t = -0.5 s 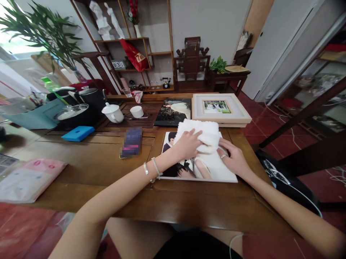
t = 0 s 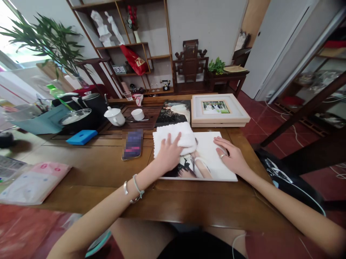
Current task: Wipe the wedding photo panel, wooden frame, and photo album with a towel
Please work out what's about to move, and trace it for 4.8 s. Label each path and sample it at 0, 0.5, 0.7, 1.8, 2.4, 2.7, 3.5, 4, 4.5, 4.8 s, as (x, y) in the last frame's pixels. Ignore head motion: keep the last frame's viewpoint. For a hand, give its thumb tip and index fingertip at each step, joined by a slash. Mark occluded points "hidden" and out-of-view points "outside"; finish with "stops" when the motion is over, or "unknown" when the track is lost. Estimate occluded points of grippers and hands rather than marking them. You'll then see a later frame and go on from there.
white towel: (175, 140) (175, 142) (187, 155) (191, 166) (180, 163) (182, 154) (182, 165) (180, 140) (192, 154) (193, 139)
left hand: (175, 153)/(182, 147) (177, 158)/(182, 153) (188, 176)/(192, 172) (192, 188)/(198, 182) (182, 187)/(182, 184) (182, 176)/(187, 166) (182, 187)/(186, 178) (184, 155)/(188, 148) (193, 174)/(195, 165) (199, 155)/(199, 149)

